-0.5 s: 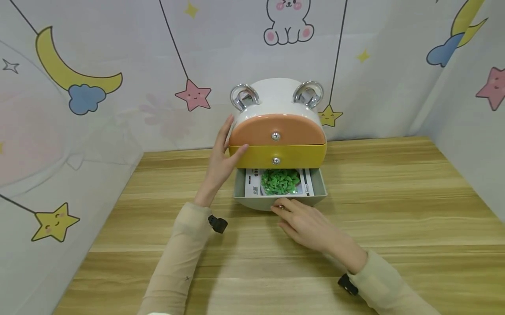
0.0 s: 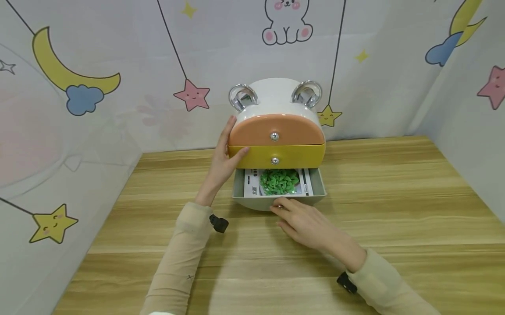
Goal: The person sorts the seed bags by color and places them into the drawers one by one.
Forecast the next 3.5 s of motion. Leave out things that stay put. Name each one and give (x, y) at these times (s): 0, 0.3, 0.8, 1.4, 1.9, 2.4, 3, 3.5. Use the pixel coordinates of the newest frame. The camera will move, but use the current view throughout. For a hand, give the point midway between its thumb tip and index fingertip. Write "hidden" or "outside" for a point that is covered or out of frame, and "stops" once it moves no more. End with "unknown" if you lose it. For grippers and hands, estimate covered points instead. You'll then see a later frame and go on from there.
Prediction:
gray-green drawer: (279, 193) (279, 191) (278, 188) (277, 183) (277, 180) (276, 178) stops
right hand: (269, 214) (269, 211) (269, 205) (268, 198) (268, 193) (268, 189) (267, 186) (265, 184)

